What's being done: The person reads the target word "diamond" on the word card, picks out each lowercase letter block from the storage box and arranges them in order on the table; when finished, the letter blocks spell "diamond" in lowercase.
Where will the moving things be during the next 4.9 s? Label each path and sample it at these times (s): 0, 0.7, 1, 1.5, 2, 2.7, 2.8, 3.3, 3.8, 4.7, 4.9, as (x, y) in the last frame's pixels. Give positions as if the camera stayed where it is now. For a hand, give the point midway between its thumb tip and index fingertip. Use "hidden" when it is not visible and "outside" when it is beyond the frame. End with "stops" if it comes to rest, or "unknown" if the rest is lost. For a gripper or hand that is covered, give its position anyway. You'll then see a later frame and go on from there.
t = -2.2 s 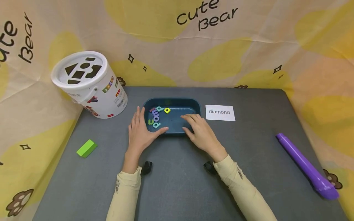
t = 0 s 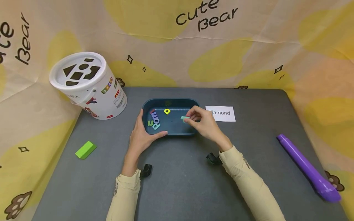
teal letter d: (184, 118) (208, 128) stops
red letter i: (152, 111) (152, 111) (152, 111) (152, 111) (152, 111) (156, 115) (157, 116) (159, 118) (170, 117) (215, 122) (212, 127)
right hand: (183, 119) (208, 129) (207, 131) (207, 127) (176, 120) (151, 114) (152, 115) (156, 118) (166, 118) (212, 123) (211, 127)

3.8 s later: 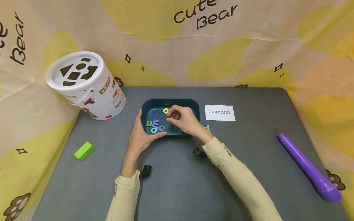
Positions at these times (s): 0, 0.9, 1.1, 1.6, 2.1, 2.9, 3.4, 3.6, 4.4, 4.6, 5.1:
red letter i: (169, 117) (214, 122) (212, 126) stops
yellow letter a: (165, 111) (165, 111) (165, 111) (165, 111) (165, 111) (165, 111) (166, 114) (169, 118) (195, 114) (212, 113) (218, 126)
right hand: (165, 118) (212, 122) (210, 127) (210, 127) (202, 115) (161, 115) (161, 119) (163, 121) (191, 117) (207, 115) (216, 126)

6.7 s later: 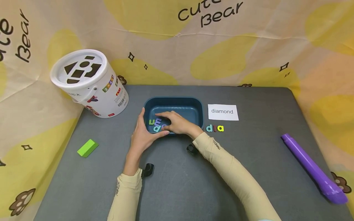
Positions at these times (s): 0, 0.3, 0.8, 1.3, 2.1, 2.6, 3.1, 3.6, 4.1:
purple letter m: (158, 122) (158, 122) (161, 124) (164, 125) (183, 113) (220, 116) (234, 123) (237, 122) (232, 129)
right hand: (156, 122) (154, 122) (155, 124) (158, 126) (176, 115) (212, 117) (228, 120) (230, 122) (231, 126)

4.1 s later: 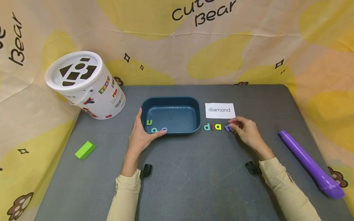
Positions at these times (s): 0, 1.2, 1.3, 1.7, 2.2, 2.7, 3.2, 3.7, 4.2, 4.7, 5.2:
purple letter o: (164, 129) (164, 129) (164, 129) (164, 129) (164, 129) (164, 129) (165, 125) (182, 121) (220, 116) (236, 126) (235, 126)
right hand: (228, 124) (225, 125) (226, 123) (212, 115) (175, 122) (162, 129) (162, 127) (179, 123) (218, 119) (234, 127) (231, 124)

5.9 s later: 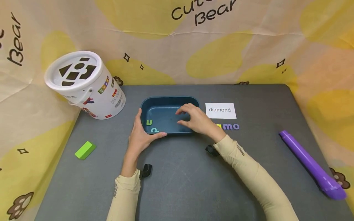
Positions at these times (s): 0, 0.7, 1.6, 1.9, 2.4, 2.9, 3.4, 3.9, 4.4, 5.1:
green letter n: (149, 122) (149, 122) (149, 122) (150, 125) (157, 127) (175, 123) (203, 111) (238, 110) (245, 116) (244, 127)
right hand: (175, 119) (151, 130) (149, 125) (147, 127) (154, 129) (170, 123) (198, 112) (231, 109) (240, 115) (243, 124)

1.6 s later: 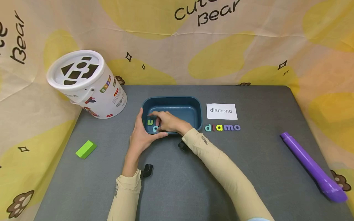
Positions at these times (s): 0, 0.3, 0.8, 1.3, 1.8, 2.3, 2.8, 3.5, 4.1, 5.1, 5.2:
green letter n: (150, 122) (151, 124) (158, 127) (176, 123) (205, 112) (240, 111) (247, 117) (246, 128) stops
right hand: (150, 125) (148, 127) (155, 129) (171, 124) (199, 113) (233, 110) (241, 116) (244, 125) (243, 124) (168, 126) (164, 127)

